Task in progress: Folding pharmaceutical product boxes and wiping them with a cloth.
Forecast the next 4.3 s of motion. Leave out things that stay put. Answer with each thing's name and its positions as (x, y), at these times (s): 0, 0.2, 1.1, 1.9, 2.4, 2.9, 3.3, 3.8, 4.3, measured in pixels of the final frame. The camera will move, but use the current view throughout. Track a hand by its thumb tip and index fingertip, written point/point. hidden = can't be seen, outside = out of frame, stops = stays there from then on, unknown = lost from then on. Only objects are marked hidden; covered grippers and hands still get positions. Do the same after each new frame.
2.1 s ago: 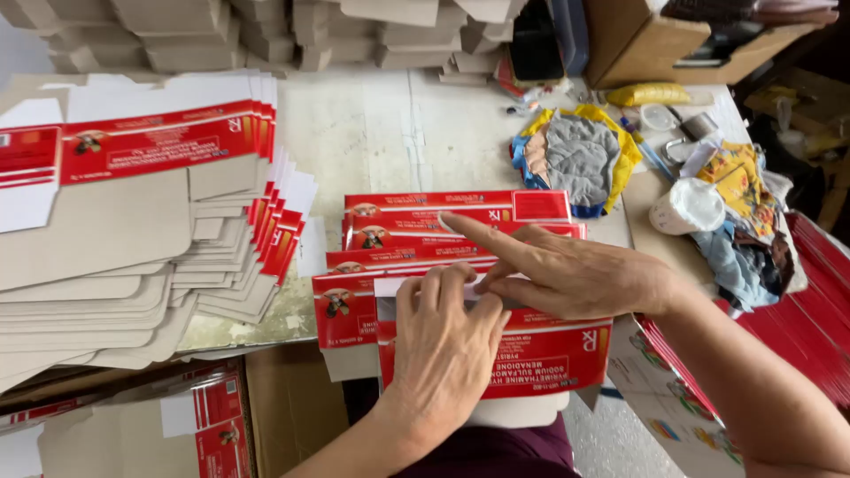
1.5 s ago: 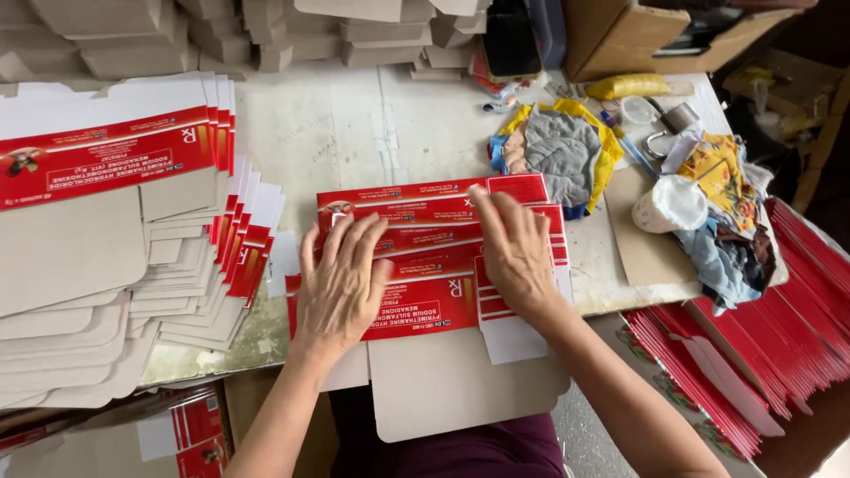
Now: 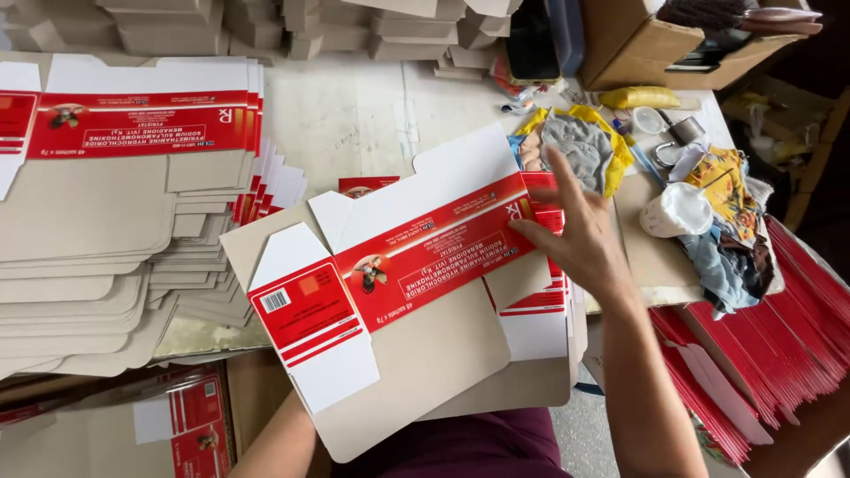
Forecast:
red and white medicine carton: (392, 292) (484, 295) (467, 326) (454, 309) (478, 308) (469, 322) (468, 324) (469, 316) (465, 317)
left hand: (412, 284)/(408, 262) (375, 271)/(378, 256) (342, 293)/(360, 237) (385, 288)/(354, 235) (428, 323)/(349, 264) (428, 323)/(363, 259) (429, 326)/(363, 258) (430, 324)/(368, 257) (437, 318)/(382, 287)
right hand: (516, 228)/(549, 146) (626, 226)/(693, 151) (570, 242)/(590, 182) (503, 272)/(564, 207) (541, 269)/(610, 202) (703, 243)/(701, 201) (644, 252)/(640, 227) (612, 252)/(583, 234) (492, 265)/(469, 228)

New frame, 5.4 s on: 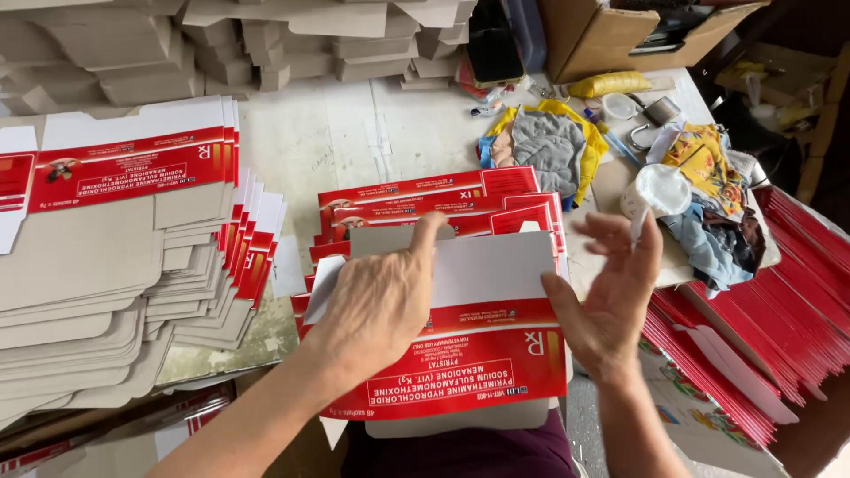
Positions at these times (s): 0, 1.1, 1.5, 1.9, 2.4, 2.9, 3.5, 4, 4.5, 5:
red and white medicine carton: (445, 339) (442, 347) (469, 356) (461, 352) (424, 324) (437, 307) (437, 315) stops
red and white medicine carton: (106, 202) (106, 202) (106, 202) (106, 202) (106, 202) (106, 202) (100, 205) (122, 230) (269, 279) (403, 331)
left hand: (412, 260)/(428, 217) (430, 323)/(412, 301) (481, 365)/(459, 367) (453, 334)/(438, 331) (383, 289)/(372, 237) (390, 269)/(373, 229) (387, 271)/(373, 247) (388, 268)/(372, 234) (392, 285)/(384, 286) (377, 274)/(375, 255)
right hand: (553, 281)/(643, 223) (508, 390)/(496, 248) (448, 291)/(392, 205) (495, 304)/(462, 185) (477, 254)/(457, 218) (335, 227)/(312, 153) (198, 211)/(127, 182) (228, 218)/(161, 195) (421, 221)/(371, 138) (553, 192)/(601, 114)

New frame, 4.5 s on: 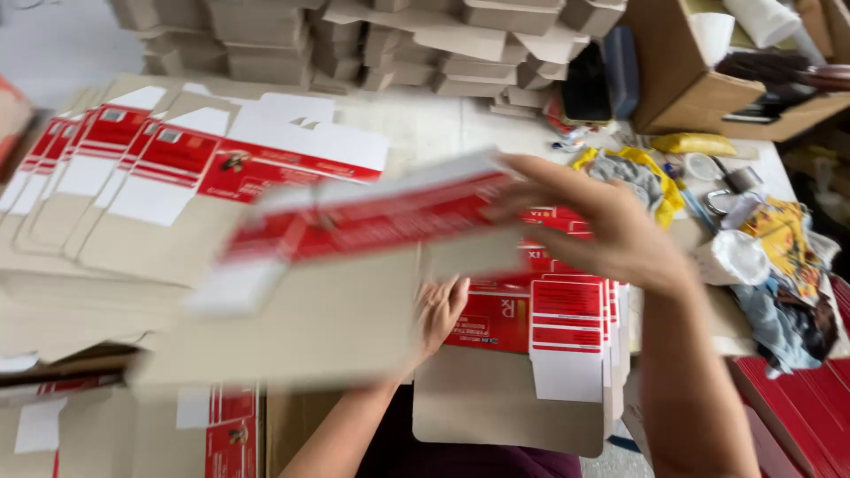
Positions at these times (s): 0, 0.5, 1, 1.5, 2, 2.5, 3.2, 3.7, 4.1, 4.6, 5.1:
red and white medicine carton: (352, 266) (457, 341) (463, 339) (667, 298) (564, 342) (484, 339) (483, 331) (494, 337) (490, 339) (480, 351) (479, 349)
left hand: (460, 295)/(447, 294) (447, 281)/(446, 261) (407, 275)/(395, 239) (390, 257)/(367, 213) (391, 273)/(424, 241) (363, 287)/(412, 270) (415, 277)/(382, 207) (480, 345)/(424, 269) (475, 340)/(422, 272) (469, 345)/(420, 275) (468, 343)/(418, 273)
right hand: (531, 239)/(508, 152) (652, 235)/(715, 167) (637, 285)/(729, 210) outside (701, 195)/(698, 109) (589, 246)/(618, 192) (551, 301)/(605, 241) (572, 306)/(642, 247) (590, 296)/(655, 235) (762, 286)/(740, 262) (669, 278)/(666, 253)

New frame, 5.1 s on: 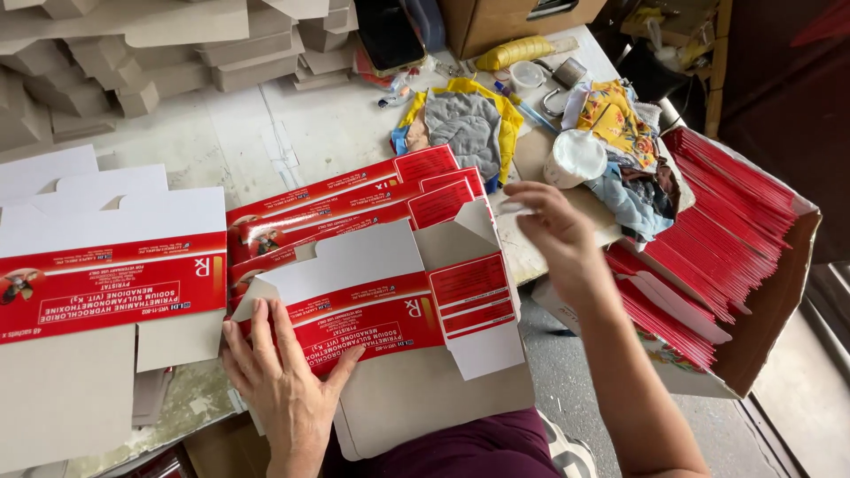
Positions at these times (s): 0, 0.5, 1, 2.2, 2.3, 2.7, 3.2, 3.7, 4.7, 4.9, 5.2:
red and white medicine carton: (392, 343) (394, 340) (398, 328) (381, 340) (381, 342) (396, 340) (399, 345) (370, 372) (411, 379) (396, 382) (386, 386)
red and white medicine carton: (86, 325) (86, 325) (86, 325) outside outside outside stops
red and white medicine carton: hidden hidden outside (94, 276) (76, 279) stops
left hand: (362, 353)/(275, 307) (364, 352)/(278, 312) (371, 343)/(300, 328) outside outside (332, 342)/(255, 311) (344, 346)/(273, 335) (325, 326)/(345, 262) (430, 372)/(400, 385) (394, 344)/(359, 347) (373, 354)/(363, 351)
right hand: (519, 218)/(507, 196) (509, 235)/(477, 223) (341, 287)/(295, 260) (343, 270)/(320, 227) (346, 267)/(327, 222) (345, 262)/(329, 214) (333, 310)/(275, 311) (484, 276)/(548, 207) (376, 290)/(297, 229) (385, 334)/(319, 243) (473, 265)/(430, 189)

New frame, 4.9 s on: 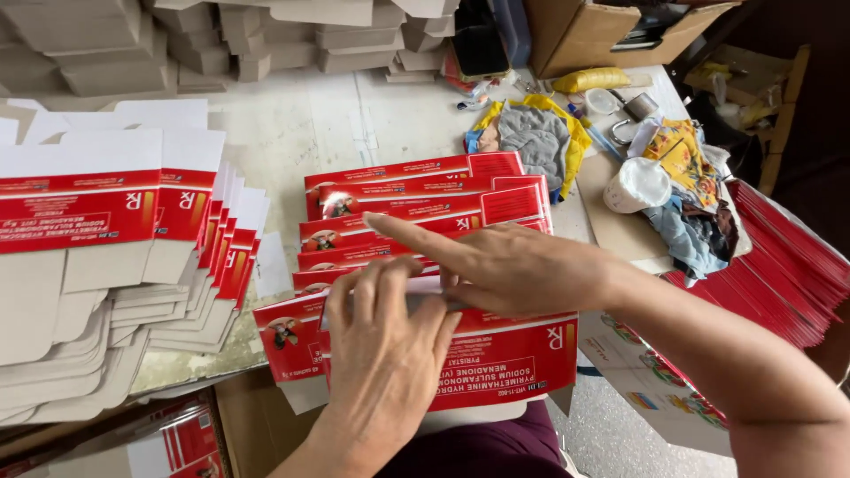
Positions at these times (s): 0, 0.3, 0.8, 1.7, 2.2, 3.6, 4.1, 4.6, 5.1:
red and white medicine carton: (452, 345) (439, 350) (417, 314) (418, 298) stops
red and white medicine carton: (53, 246) (53, 246) (53, 246) (53, 246) (82, 271) (469, 296) (423, 308) stops
left hand: (465, 303)/(433, 301) (429, 321)/(417, 318) (365, 255)/(366, 215) (420, 265)/(386, 212) (412, 260)/(376, 214) (298, 277)/(318, 232) (277, 277)/(311, 273) (320, 276)/(295, 226) (401, 301)/(326, 247)
right hand: (440, 307)/(392, 215) (540, 252)/(505, 180) (477, 219)/(452, 175) (135, 291)/(49, 216) (293, 210)/(244, 140) (600, 199)/(612, 126) (497, 254)/(564, 171) (462, 260)/(517, 195) (496, 249)/(566, 175)

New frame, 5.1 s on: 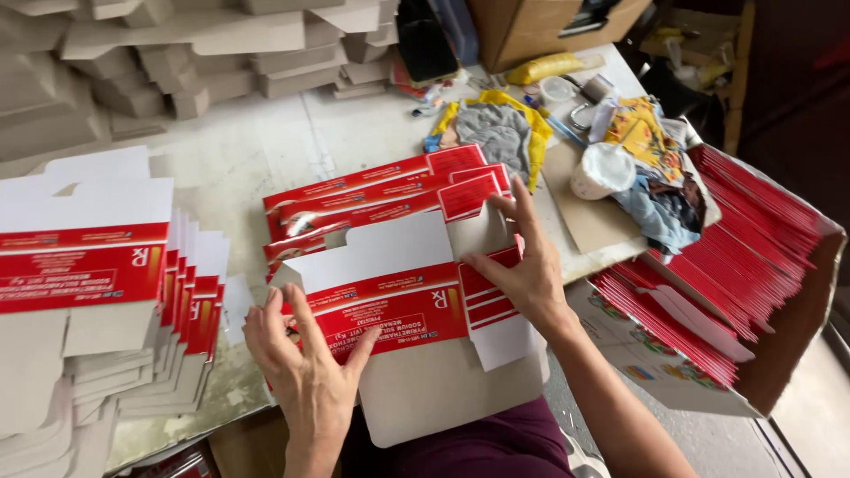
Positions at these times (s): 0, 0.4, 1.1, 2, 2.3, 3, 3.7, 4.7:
red and white medicine carton: (412, 325) (417, 335) (418, 334) (416, 331) (410, 335) (388, 359) (385, 378) (422, 370)
left hand: (380, 329)/(291, 288) (379, 335)/(299, 293) (379, 334)/(301, 291) (387, 331)/(319, 319) (382, 330)/(313, 320) (373, 288)/(378, 232) (376, 276)/(381, 246) (429, 331)/(413, 325)
right hand: (469, 260)/(526, 177) (620, 200)/(600, 169) (540, 224)/(525, 203) (393, 291)/(357, 269) (350, 303)/(297, 291) (509, 271)/(575, 225) (467, 408)/(434, 260) (451, 302)/(404, 202)

